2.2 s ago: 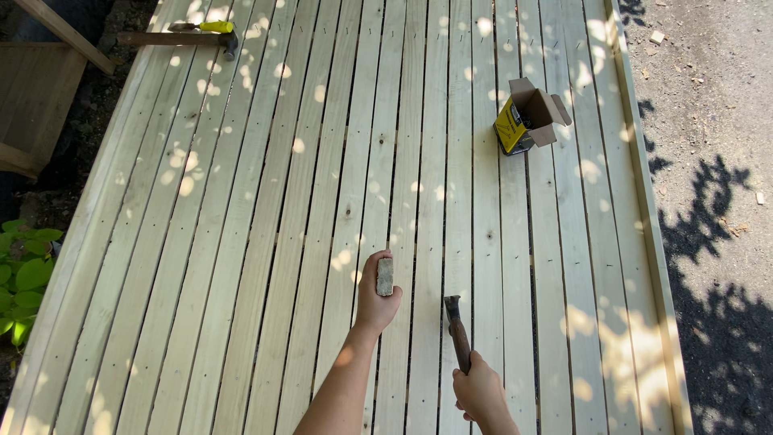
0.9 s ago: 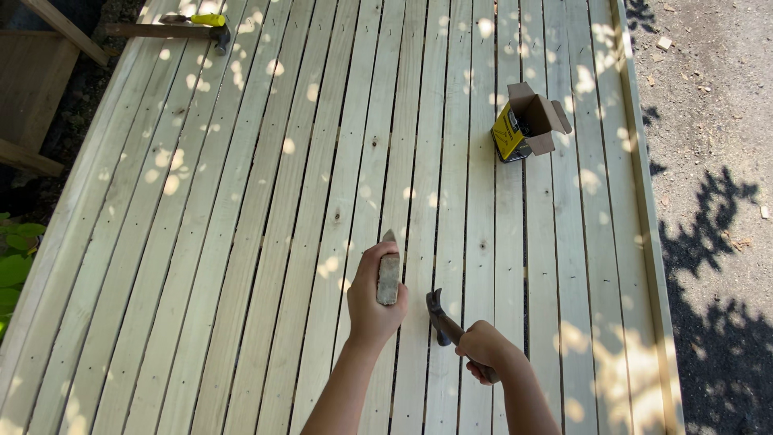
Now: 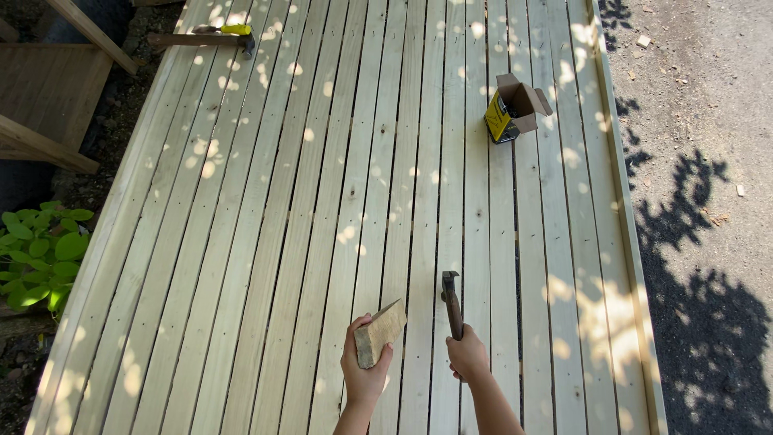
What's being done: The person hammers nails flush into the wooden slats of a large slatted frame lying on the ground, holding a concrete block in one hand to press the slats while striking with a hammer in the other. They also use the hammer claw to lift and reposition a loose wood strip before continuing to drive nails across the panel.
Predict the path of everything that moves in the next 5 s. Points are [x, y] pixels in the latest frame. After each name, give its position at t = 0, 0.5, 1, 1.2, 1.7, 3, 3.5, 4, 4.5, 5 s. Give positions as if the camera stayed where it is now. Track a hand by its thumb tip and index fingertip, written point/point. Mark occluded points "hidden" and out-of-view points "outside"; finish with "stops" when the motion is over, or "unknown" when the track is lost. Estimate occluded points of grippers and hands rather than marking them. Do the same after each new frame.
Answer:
claw hammer with dark wooden handle: [454, 312] [476, 356] [469, 349] [469, 347] [467, 317] [457, 268] [518, 331] [507, 322] stops
wooden wedge block: [379, 334] [402, 323] [407, 331] [405, 329] [399, 294] [389, 277] [404, 311] [442, 322] [454, 330] [486, 326]
left hand: [387, 343]/[370, 318] [413, 330]/[396, 305] [420, 335]/[404, 308] [415, 333]/[400, 308] [410, 297]/[397, 275] [398, 283]/[382, 262] [411, 317]/[395, 296] [450, 328]/[438, 303] [466, 334]/[456, 309] [490, 329]/[481, 305]
right hand: [450, 337]/[454, 333] [475, 377]/[478, 383] [474, 372]/[470, 370] [473, 369]/[468, 370] [463, 345]/[473, 353] [450, 295]/[453, 298] [515, 348]/[516, 363] [503, 340]/[510, 353] [506, 331]/[513, 347] [505, 335]/[516, 355]

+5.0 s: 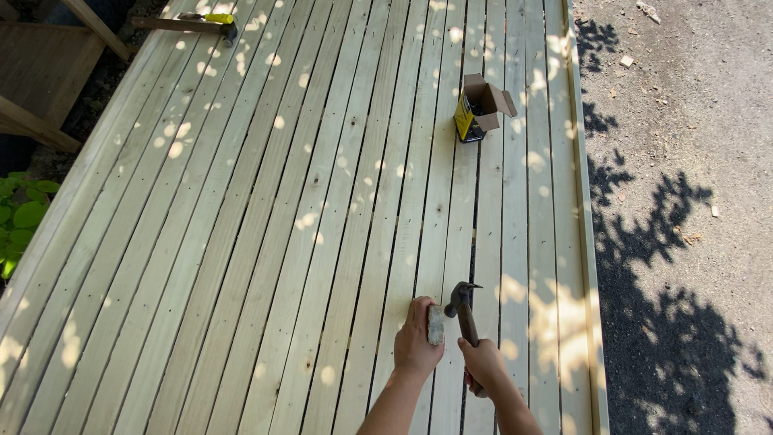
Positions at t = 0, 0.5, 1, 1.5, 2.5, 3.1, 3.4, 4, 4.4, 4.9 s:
claw hammer with dark wooden handle: [466, 321] [469, 370] [467, 360] [459, 358] [425, 241] [420, 233] [447, 272] [468, 318] [473, 314] [473, 315]
wooden wedge block: [435, 324] [434, 307] [427, 309] [427, 299] [423, 312] [422, 296] [422, 293] [408, 319] [399, 303] [417, 325]
left hand: [440, 328]/[431, 303] [441, 319]/[417, 288] [439, 321]/[414, 289] [436, 314]/[415, 286] [428, 322]/[412, 296] [428, 314]/[412, 287] [428, 312]/[414, 274] [420, 311]/[413, 288] [416, 304]/[401, 279] [431, 325]/[424, 299]
right hand: [458, 337]/[468, 359] [465, 401]/[482, 394] [460, 401]/[477, 395] [460, 406]/[477, 399] [423, 260]/[429, 256] [418, 265]/[422, 266] [438, 294]/[445, 304] [459, 341]/[470, 352] [469, 336]/[478, 345] [467, 335]/[478, 343]

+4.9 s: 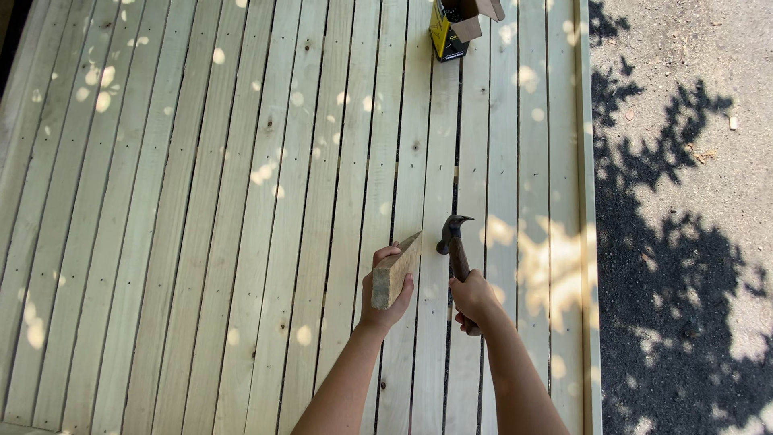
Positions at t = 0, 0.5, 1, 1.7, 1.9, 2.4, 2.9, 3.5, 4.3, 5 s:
claw hammer with dark wooden handle: [458, 256] [469, 271] [478, 282] [543, 305] [492, 276] [516, 271] [557, 279] [519, 274] [460, 247] [529, 299]
wooden wedge block: [394, 273] [420, 255] [440, 240] [446, 236] [443, 240] [441, 233] [439, 232] [443, 235] [434, 240] [455, 244]
left hand: [409, 271]/[399, 245] [429, 250]/[419, 227] [448, 242]/[424, 213] [450, 252]/[424, 217] [452, 249]/[424, 215] [450, 242]/[425, 214] [449, 243]/[428, 215] [466, 250]/[423, 209] [351, 257]/[346, 224] [482, 258]/[459, 222]
right hand: [451, 278]/[463, 285] [459, 307]/[468, 318] [481, 337]/[487, 318] [489, 343]/[495, 333] [491, 349]/[497, 335] [495, 339]/[500, 330] [506, 335]/[516, 313] [491, 332]/[496, 321] [422, 288]/[428, 276] [470, 340]/[480, 332]

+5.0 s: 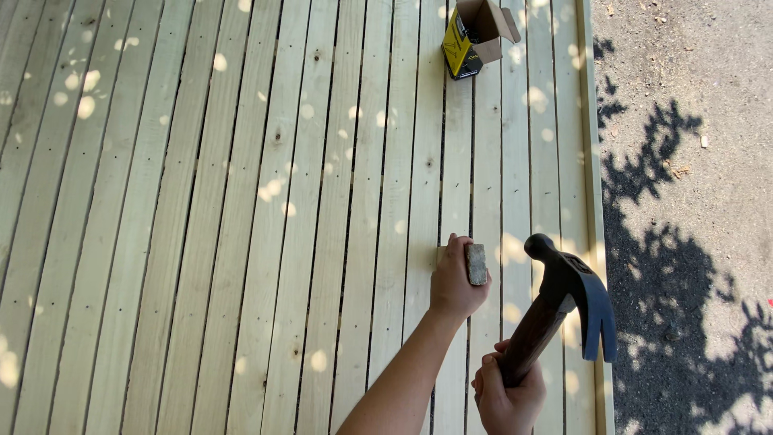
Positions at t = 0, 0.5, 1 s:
left hand: [494, 276]/[471, 240] [487, 279]/[474, 248] [472, 283]/[464, 255]

